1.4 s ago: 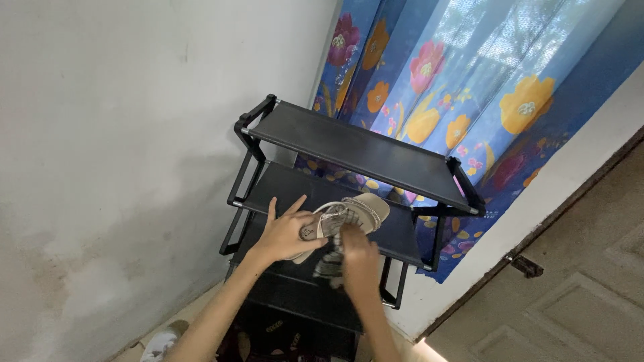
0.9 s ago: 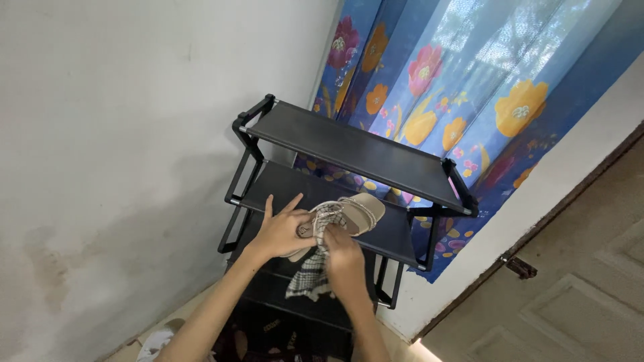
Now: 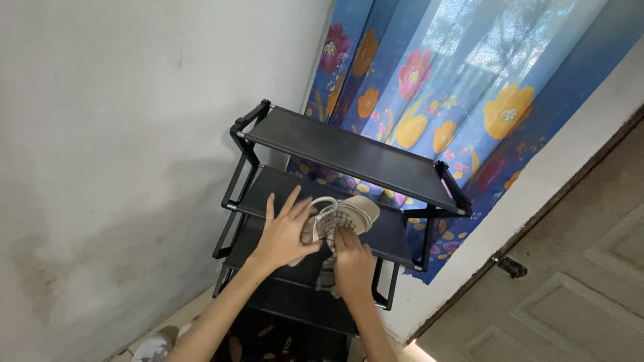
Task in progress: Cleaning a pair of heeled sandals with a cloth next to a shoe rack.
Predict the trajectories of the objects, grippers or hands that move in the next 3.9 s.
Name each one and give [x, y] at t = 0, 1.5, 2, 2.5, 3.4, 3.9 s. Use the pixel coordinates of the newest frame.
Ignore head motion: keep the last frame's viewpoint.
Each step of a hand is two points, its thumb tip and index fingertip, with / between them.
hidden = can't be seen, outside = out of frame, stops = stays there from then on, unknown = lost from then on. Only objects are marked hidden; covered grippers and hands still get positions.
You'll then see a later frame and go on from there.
checkered cloth: [333, 239] [328, 245] [340, 240] [339, 244] [345, 246] [321, 240]
left hand: [320, 246]/[314, 215] [310, 255]/[289, 236] [309, 250]/[295, 223] [310, 255]/[296, 227] [301, 236]/[306, 203] [305, 236]/[307, 201]
right hand: [343, 249]/[337, 228] [344, 252]/[337, 225] [353, 259]/[350, 228] [355, 260]/[352, 225] [363, 260]/[362, 221] [334, 246]/[325, 219]

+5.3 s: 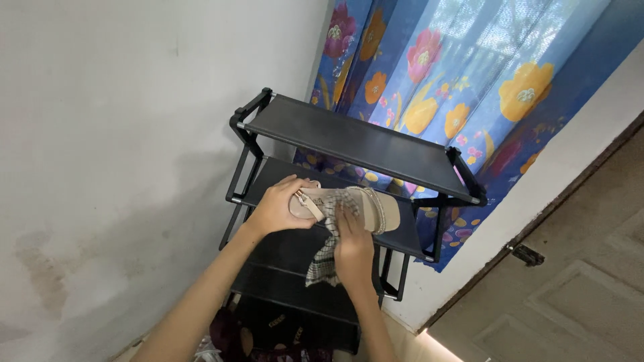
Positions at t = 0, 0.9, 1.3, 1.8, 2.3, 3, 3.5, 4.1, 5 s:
beige heeled sandal: [344, 208] [344, 205] [342, 195] [346, 211] [347, 209] [348, 208] [345, 207] [347, 204] [347, 201]
checkered cloth: [331, 234] [328, 232] [340, 234] [347, 254] [342, 247] [337, 247] [331, 243] [322, 225] [350, 226]
left hand: [313, 220]/[309, 185] [312, 215]/[314, 182] [314, 202]/[313, 174] [318, 213]/[307, 192] [318, 213]/[310, 188] [317, 211]/[313, 184] [314, 213]/[310, 186] [312, 220]/[313, 175] [313, 221]/[310, 183]
right hand: [348, 232]/[345, 205] [344, 232]/[336, 205] [352, 227]/[346, 202] [357, 228]/[348, 204] [358, 227]/[351, 201] [356, 233]/[352, 206] [351, 233]/[345, 206] [341, 213]/[328, 186] [370, 216]/[353, 191]

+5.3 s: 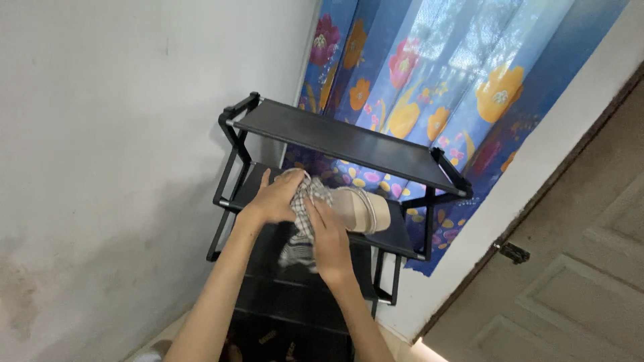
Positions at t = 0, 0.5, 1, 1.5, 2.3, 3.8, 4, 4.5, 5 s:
checkered cloth: [306, 215] [310, 224] [309, 225] [311, 227] [331, 229] [330, 222] [319, 221] [312, 224] [315, 220]
left hand: [301, 220]/[303, 177] [305, 223]/[301, 187] [305, 229]/[301, 189] [306, 229]/[299, 191] [302, 228]/[299, 190] [301, 228]/[303, 186] stops
right hand: [327, 226]/[313, 204] [337, 241]/[327, 207] [336, 236]/[319, 204] [334, 241]/[323, 207] [343, 241]/[339, 211] [337, 235]/[326, 209] [334, 237]/[330, 210] [333, 245]/[323, 209] [333, 240]/[326, 205]

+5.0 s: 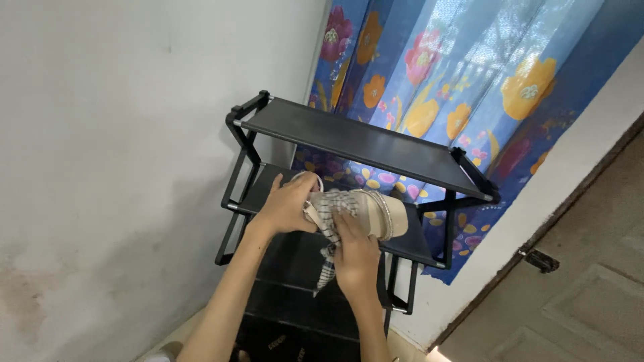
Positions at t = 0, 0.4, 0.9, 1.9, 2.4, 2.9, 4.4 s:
checkered cloth: [328, 224] [348, 229] [345, 226] [342, 234] [341, 233] [349, 233] [328, 231]
right hand: [347, 246]/[339, 209] [355, 245]/[352, 212] [351, 249]/[350, 215] [352, 254]/[352, 221] [346, 254]/[349, 219] [354, 252]/[354, 218] [343, 249]/[336, 217]

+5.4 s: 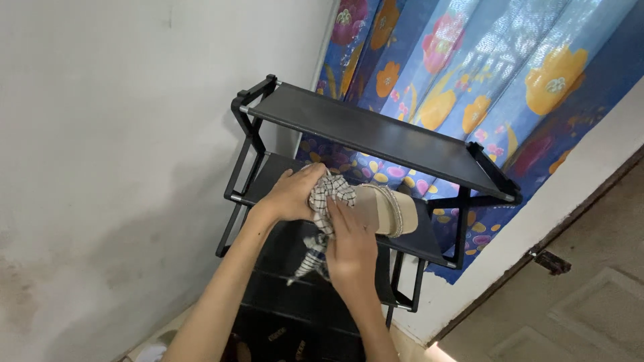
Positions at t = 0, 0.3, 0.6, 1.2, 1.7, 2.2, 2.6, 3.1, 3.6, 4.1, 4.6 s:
checkered cloth: [323, 209] [362, 219] [351, 223] [358, 222] [349, 220] [355, 220] [333, 220] [331, 221] [335, 220] [338, 227] [338, 225]
left hand: [320, 222]/[324, 174] [325, 225]/[320, 185] [322, 228]/[319, 186] [324, 225]/[318, 185] [323, 226]/[319, 186] [320, 227]/[317, 185] [319, 226]/[316, 185] [323, 225]/[318, 186] [326, 230]/[337, 177] [327, 229]/[336, 187] [323, 229]/[335, 185]
right hand: [343, 238]/[335, 202] [368, 238]/[367, 208] [357, 240]/[358, 210] [361, 238]/[361, 210] [355, 239]/[354, 209] [357, 238]/[354, 205] [349, 241]/[340, 204] [352, 243]/[343, 210] stops

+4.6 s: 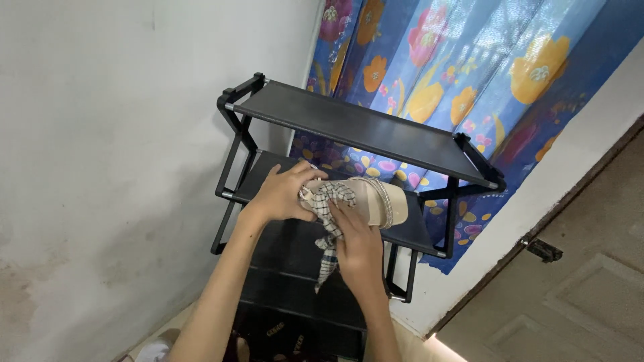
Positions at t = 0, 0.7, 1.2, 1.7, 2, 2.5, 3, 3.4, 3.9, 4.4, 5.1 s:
checkered cloth: [326, 217] [353, 209] [352, 212] [353, 211] [323, 213] [322, 211] [331, 213] [316, 214] [320, 217] [319, 211] [346, 211]
right hand: [344, 238]/[335, 202] [357, 226]/[352, 200] [356, 228]/[352, 200] [355, 227]/[351, 199] [341, 234]/[336, 202] [340, 235]/[330, 199] [347, 235]/[340, 199] [341, 235]/[330, 201] [340, 235]/[331, 201] [338, 235]/[327, 200] [354, 221]/[350, 197]

